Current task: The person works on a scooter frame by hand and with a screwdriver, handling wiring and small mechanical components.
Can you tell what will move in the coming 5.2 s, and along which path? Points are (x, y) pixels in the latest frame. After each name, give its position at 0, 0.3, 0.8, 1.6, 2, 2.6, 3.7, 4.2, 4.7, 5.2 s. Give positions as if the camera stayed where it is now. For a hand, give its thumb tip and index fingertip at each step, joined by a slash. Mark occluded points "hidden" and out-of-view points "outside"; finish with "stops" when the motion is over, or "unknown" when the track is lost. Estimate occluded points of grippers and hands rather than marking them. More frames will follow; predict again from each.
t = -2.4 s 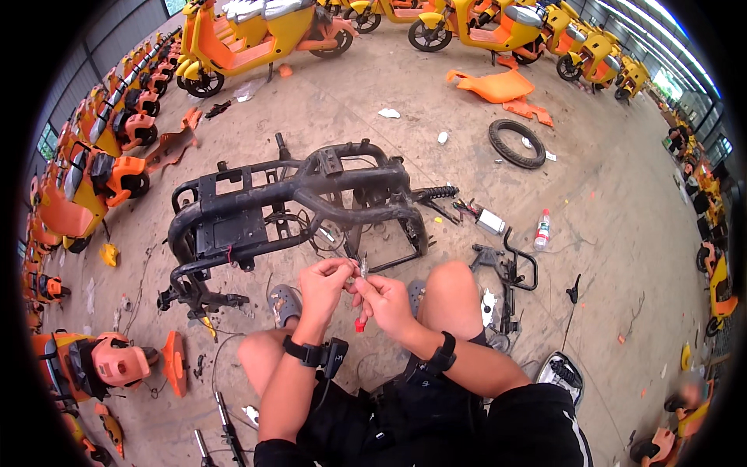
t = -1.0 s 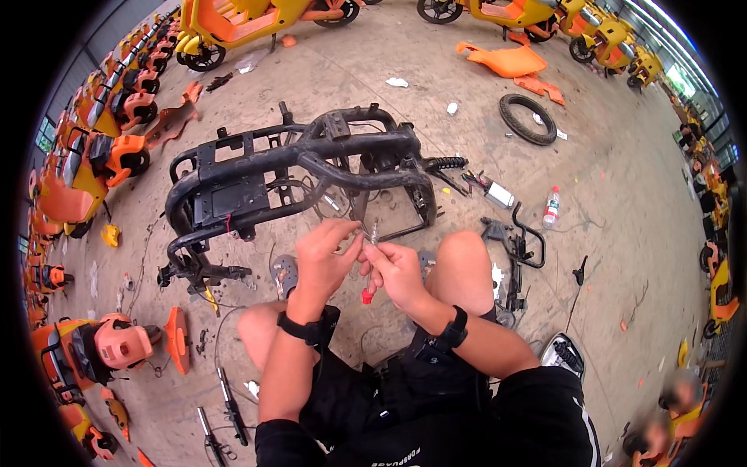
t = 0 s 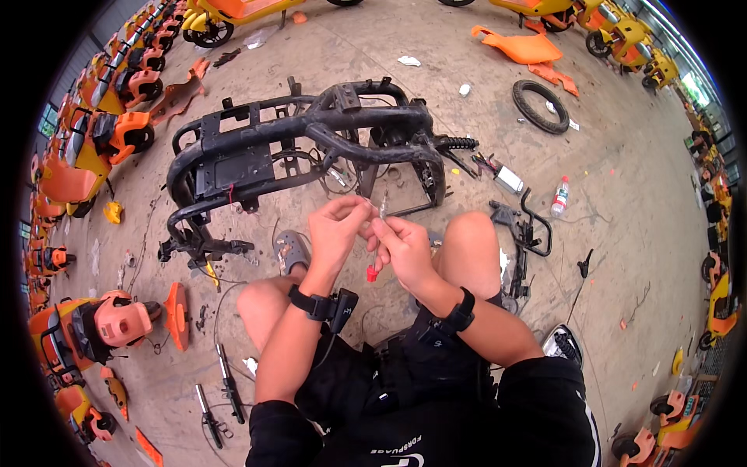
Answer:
red-handled screwdriver: (377, 239) (377, 239) (376, 240) (377, 243) (376, 245) (378, 247) (372, 231) (382, 241) (378, 233) (387, 225)
thin metal wire: (378, 211) (376, 209) (370, 212) (373, 217) (372, 218) (373, 223) (373, 214) (376, 214) (387, 215) (397, 205)
left hand: (365, 203)/(367, 202) (365, 203)/(367, 201) (351, 208)/(353, 202) (359, 215)/(365, 207) (361, 221)/(363, 211) (359, 223)/(362, 214) (355, 210)/(355, 203) (366, 207)/(366, 200) (383, 236)/(373, 227) (388, 231)/(392, 237)
right hand: (377, 220)/(366, 236) (375, 221)/(365, 237) (375, 220)/(365, 237) (371, 232)/(365, 246) (369, 236)/(366, 247) (372, 238)/(368, 247) (368, 232)/(366, 244) (374, 230)/(370, 241) (385, 215)/(376, 222) (394, 214)/(379, 214)

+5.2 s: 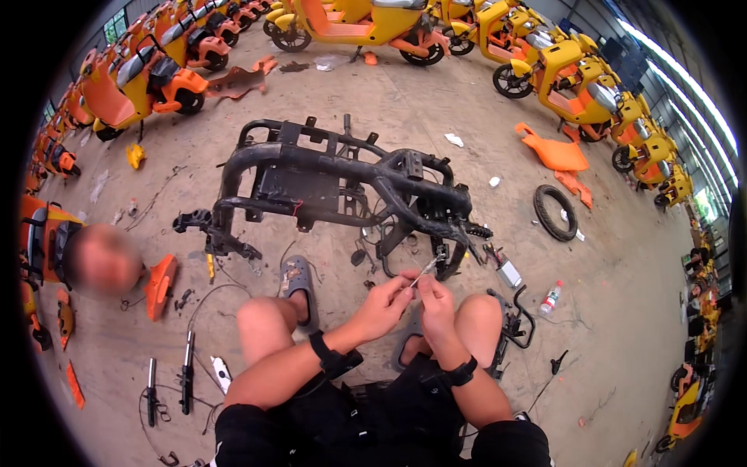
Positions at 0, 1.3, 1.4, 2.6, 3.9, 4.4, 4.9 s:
red-handled screwdriver: (413, 284) (396, 288) (397, 288) (392, 288) (373, 287) (368, 285) (362, 285)
thin metal wire: (426, 270) (420, 275) (420, 276) (412, 277) (400, 281) (395, 281) (389, 282)
left hand: (414, 290)/(415, 296) (406, 290)/(389, 296) (406, 290)/(389, 296) (399, 292)/(381, 298) (380, 291)/(357, 294) (372, 291)/(349, 295) (369, 291)/(344, 295)
right hand: (423, 276)/(408, 273) (404, 263)/(402, 253) (405, 264)/(402, 255) (405, 264)/(405, 254) (394, 263)/(392, 256) (392, 264)/(391, 254) (385, 265)/(386, 256)

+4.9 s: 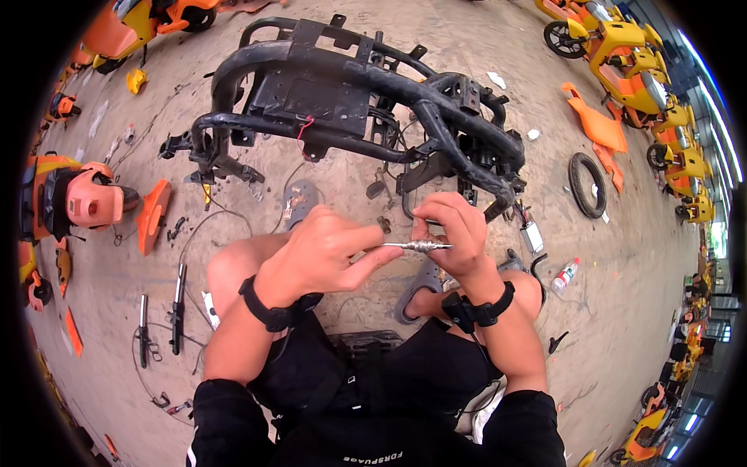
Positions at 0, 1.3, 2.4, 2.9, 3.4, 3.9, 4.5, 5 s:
red-handled screwdriver: (385, 245) (377, 245) (376, 249) (375, 246) (374, 246) (372, 239) (430, 249) (428, 256)
thin metal wire: (420, 243) (414, 241) (409, 244) (406, 240) (403, 244) (399, 237) (450, 248) (448, 226)
left hand: (393, 253)/(359, 256) (385, 252)/(356, 255) (387, 255)/(358, 257) (383, 253)/(355, 258) (379, 253)/(351, 258) (374, 246)/(353, 253) (431, 256)/(419, 258) (435, 228)/(435, 221)
right hand: (417, 218)/(422, 209) (423, 213)/(431, 202) (418, 221)/(421, 214) (420, 214)/(426, 207) (412, 223)/(416, 214) (406, 218)/(416, 213) (460, 254)/(432, 252) (462, 238)/(436, 247)

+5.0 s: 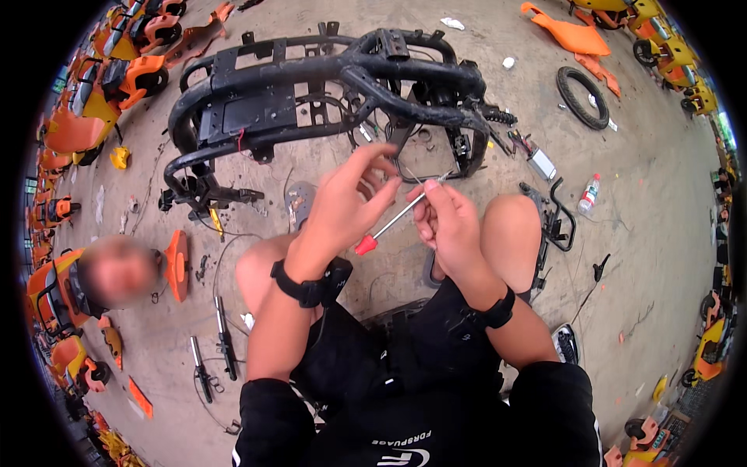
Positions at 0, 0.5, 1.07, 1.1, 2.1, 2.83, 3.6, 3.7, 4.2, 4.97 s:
left hand: (397, 181)/(396, 174) (400, 169)/(404, 157) (390, 169)/(397, 157) (390, 171)/(397, 158) (393, 171)/(397, 163) (390, 173)/(397, 162) (389, 174)/(390, 161) (389, 176)/(388, 164) (392, 174)/(390, 172) (390, 179)/(386, 176)
right hand: (431, 182)/(409, 200) (428, 176)/(409, 200) (424, 181)/(404, 204) (425, 181)/(405, 204) (419, 182)/(405, 207) (412, 188)/(399, 211) (411, 188)/(399, 210) (410, 189)/(398, 211) (406, 193)/(401, 214) (407, 193)/(404, 218)

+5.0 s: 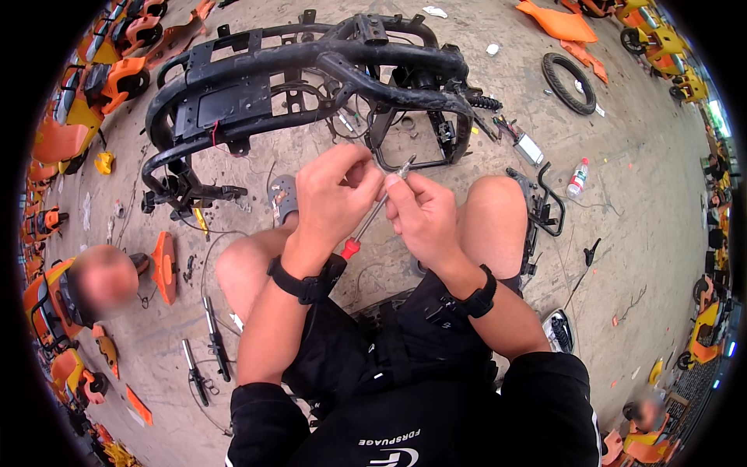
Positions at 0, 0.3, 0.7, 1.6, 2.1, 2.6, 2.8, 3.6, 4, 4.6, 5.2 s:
thin metal wire: (384, 169) (375, 162) (388, 170) (366, 165) (377, 176) (375, 173) (374, 171) (376, 167) (374, 169) (369, 162) (376, 183)
left hand: (371, 165)/(366, 162) (356, 160)/(355, 153) (369, 166)/(375, 152) (333, 147)/(338, 137) (359, 168)/(366, 158) (353, 155)/(361, 146) (355, 157)/(362, 146) (355, 150)/(361, 143) (354, 155)/(365, 142) (337, 141)/(343, 133) (360, 161)/(358, 152)
right hand: (389, 179)/(387, 205) (389, 179)/(380, 200) (380, 187)/(387, 206) (375, 194)/(395, 207) (374, 195)/(395, 206) (375, 193)/(394, 204) (375, 193)/(393, 202) (377, 191)/(396, 201) (377, 192)/(396, 204) (377, 191)/(397, 204) (373, 198)/(393, 207)

